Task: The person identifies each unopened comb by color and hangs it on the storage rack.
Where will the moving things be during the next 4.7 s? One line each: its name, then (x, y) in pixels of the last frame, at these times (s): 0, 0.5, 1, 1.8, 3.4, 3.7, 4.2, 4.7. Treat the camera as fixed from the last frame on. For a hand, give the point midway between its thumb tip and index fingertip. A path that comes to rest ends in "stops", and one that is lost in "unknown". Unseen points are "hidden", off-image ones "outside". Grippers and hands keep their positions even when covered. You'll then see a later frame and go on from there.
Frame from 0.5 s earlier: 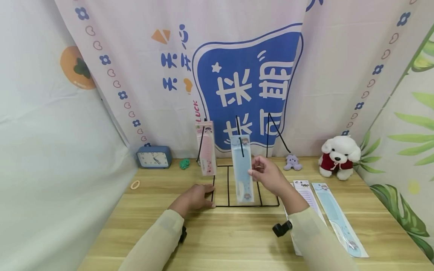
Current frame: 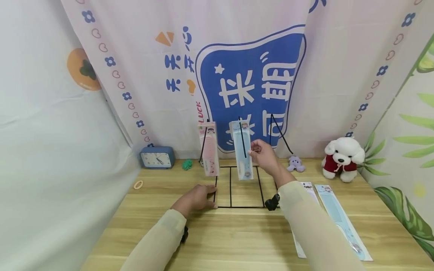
light blue packaged comb: (342, 221) (342, 221) (342, 221) (342, 221) (344, 214) (339, 192) (305, 178) (255, 188)
right hand: (243, 150) (240, 147) (240, 146) (261, 159) (337, 201) (334, 182) (302, 178) (256, 188)

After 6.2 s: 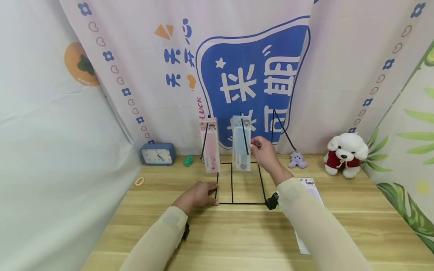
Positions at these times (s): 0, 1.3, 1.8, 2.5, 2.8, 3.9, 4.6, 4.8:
purple packaged comb: (313, 190) (313, 190) (313, 190) (320, 213) (321, 213) hidden (327, 189) (327, 181)
right hand: (244, 144) (252, 153) (297, 179) (312, 207) (313, 209) unknown

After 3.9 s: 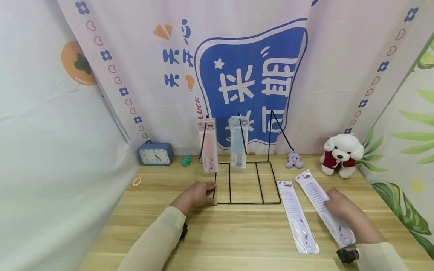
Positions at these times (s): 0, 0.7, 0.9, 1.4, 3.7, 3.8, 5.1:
purple packaged comb: hidden (324, 188) (324, 180) (309, 180) (272, 143) stops

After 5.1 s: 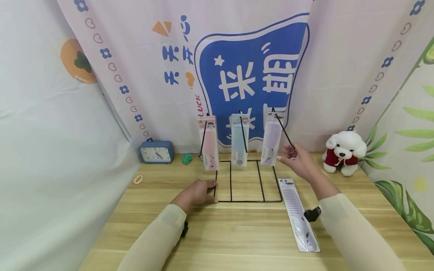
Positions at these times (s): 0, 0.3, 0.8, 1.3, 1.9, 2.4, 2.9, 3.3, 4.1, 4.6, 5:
purple packaged comb: (298, 214) (298, 214) (298, 214) (304, 212) (307, 211) (316, 190) (319, 173) (298, 181) (288, 173) (276, 149) (274, 144)
right hand: (275, 152) (282, 178) (292, 204) (297, 208) (301, 206) (314, 186) (313, 176) (294, 185) (284, 176) (274, 151) (272, 148)

